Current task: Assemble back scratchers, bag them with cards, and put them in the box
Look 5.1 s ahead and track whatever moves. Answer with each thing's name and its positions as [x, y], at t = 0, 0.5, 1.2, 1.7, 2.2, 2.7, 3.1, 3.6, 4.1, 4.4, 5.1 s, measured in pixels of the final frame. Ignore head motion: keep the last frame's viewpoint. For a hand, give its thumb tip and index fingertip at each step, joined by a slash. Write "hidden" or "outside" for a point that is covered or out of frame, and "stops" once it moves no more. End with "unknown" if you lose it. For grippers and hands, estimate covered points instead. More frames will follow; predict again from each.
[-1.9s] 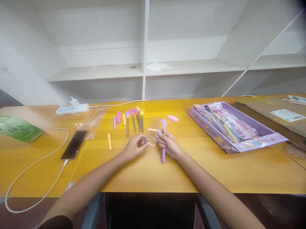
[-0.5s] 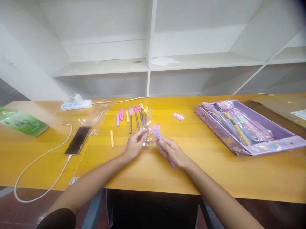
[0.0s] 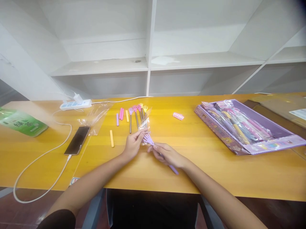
purple back scratcher with handle: [161, 155] [161, 153] [162, 151] [162, 152] [161, 150] [159, 147] [159, 146] [158, 149] [158, 151] [156, 148] [148, 136]
clear plastic bag: [145, 128] [145, 127] [146, 126] [145, 126] [146, 128] [145, 129] [144, 129] [144, 131] [142, 132] [142, 131] [139, 126]
left hand: [144, 132]/[147, 129] [145, 133]/[148, 129] [147, 138]/[147, 126] [150, 141]/[153, 130] [147, 134]/[147, 126] [144, 132]/[144, 123] [144, 133]/[144, 123] [148, 136]/[147, 125] [146, 134]/[147, 127] [147, 134]/[148, 127] [142, 130]/[136, 115]
right hand: [153, 146]/[150, 153] [154, 143]/[149, 150] [156, 142]/[152, 148] [154, 141]/[155, 148] [156, 140]/[160, 143] [156, 140]/[162, 142] [156, 140]/[162, 142] [153, 142]/[160, 143] [153, 145]/[159, 144] [152, 144]/[158, 143] [156, 144]/[159, 144]

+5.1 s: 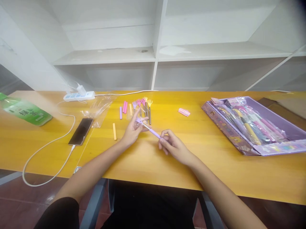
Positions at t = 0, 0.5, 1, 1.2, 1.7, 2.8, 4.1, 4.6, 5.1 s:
purple back scratcher with handle: [152, 131] [147, 131] [146, 133] [150, 123] [148, 132] [139, 132] [139, 126] [149, 128] [151, 128]
clear plastic bag: [143, 120] [138, 125] [140, 128] [144, 119] [134, 125] [136, 130] [137, 124] [148, 127] [150, 128]
left hand: [146, 125]/[140, 108] [152, 136]/[158, 124] [156, 142]/[164, 130] [154, 140]/[157, 124] [136, 118]/[139, 118] [143, 124]/[141, 129] [142, 123]/[147, 126] [151, 131]/[152, 128] [156, 136]/[156, 135]
right hand: [160, 139]/[162, 139] [158, 142]/[160, 142] [158, 141]/[159, 141] [162, 137]/[164, 137] [158, 141]/[160, 141] [152, 149]/[154, 149] [152, 157]/[149, 148] [159, 144]/[157, 144] [158, 142]/[160, 144]

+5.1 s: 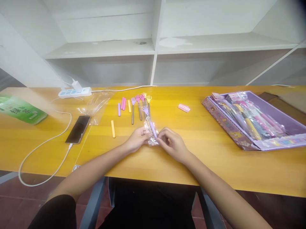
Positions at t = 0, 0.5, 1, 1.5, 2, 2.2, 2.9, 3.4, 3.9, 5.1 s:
purple back scratcher with handle: [151, 125] [150, 121] [150, 121] [152, 122] [153, 122] [153, 122] [153, 122] [153, 124] [150, 136] [155, 163]
clear plastic bag: [150, 125] [147, 120] [148, 120] [149, 117] [151, 117] [151, 117] [150, 117] [151, 120] [149, 133] [153, 159]
left hand: [155, 133]/[156, 131] [155, 134]/[156, 131] [155, 135]/[156, 131] [155, 135]/[157, 133] [154, 133]/[158, 130] [157, 138]/[159, 132] [155, 140]/[154, 140] [158, 139]/[156, 138] [146, 123]/[146, 120] [148, 128]/[151, 126]
right hand: [158, 139]/[160, 141] [157, 138]/[160, 141] [157, 138]/[160, 141] [156, 139]/[161, 134] [156, 138]/[161, 140] [156, 137]/[161, 140] [156, 138]/[159, 140] [157, 137]/[160, 141] [155, 150]/[160, 158] [155, 140]/[150, 128]

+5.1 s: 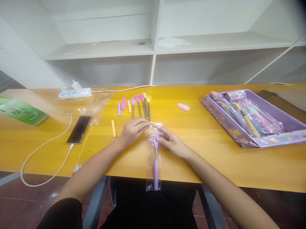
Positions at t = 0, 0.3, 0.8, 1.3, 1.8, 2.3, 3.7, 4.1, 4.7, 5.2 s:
pink label card: [184, 107] [184, 107] [184, 107] [184, 107] [184, 106] [185, 105] [155, 121] [154, 122] [152, 129] [152, 129]
left hand: [148, 128]/[151, 125] [148, 126]/[148, 126] [143, 122]/[146, 124] [145, 123]/[150, 124] [147, 124]/[147, 118] [146, 122]/[147, 120] [137, 117]/[153, 120] stops
right hand: [156, 138]/[150, 127] [155, 140]/[149, 129] [153, 142]/[149, 129] [154, 142]/[150, 129] [190, 103]/[189, 104] [183, 108]/[187, 105] [158, 121]/[160, 121] [159, 122]/[160, 122] [157, 127]/[154, 127] [158, 125]/[156, 120]

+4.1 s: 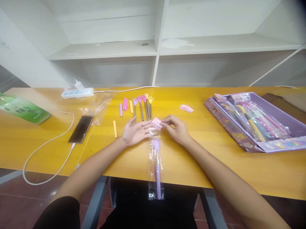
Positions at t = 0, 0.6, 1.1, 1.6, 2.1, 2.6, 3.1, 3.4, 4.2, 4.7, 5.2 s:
purple back scratcher with handle: [158, 168] [157, 169] [157, 167] [157, 169] [157, 163] [146, 161] [146, 163] [147, 164] [151, 162] [157, 139] [260, 122]
clear plastic bag: [155, 165] [155, 164] [155, 163] [155, 164] [155, 160] [144, 158] [145, 159] [145, 160] [150, 157] [155, 138] [259, 119]
pink label card: [157, 123] [154, 130] [155, 131] [156, 132] [155, 128] [154, 128] [155, 129] [155, 131] [153, 126] [142, 115] hidden
left hand: [138, 117]/[156, 121] [138, 117]/[156, 122] [138, 116]/[155, 121] [144, 119]/[156, 119] [154, 130]/[155, 131] [152, 128]/[153, 129] [154, 130]/[153, 131] [154, 130]/[154, 131] [151, 126]/[151, 127] [142, 117]/[140, 116] [150, 125]/[154, 125]
right hand: [161, 123]/[162, 124] [159, 128]/[156, 128] [160, 126]/[158, 122] [157, 125]/[159, 119] [158, 126]/[157, 126] [159, 130]/[155, 130] [159, 131]/[150, 122] [159, 132]/[150, 123] [163, 129]/[154, 134] [153, 143]/[154, 142] [258, 111]/[260, 108]

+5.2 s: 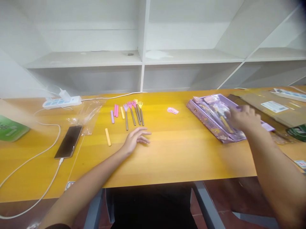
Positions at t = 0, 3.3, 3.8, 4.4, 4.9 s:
pink claw on metal rod: [137, 113] [149, 106] stops
right hand: [226, 110]/[228, 107] [145, 105]/[146, 112] stops

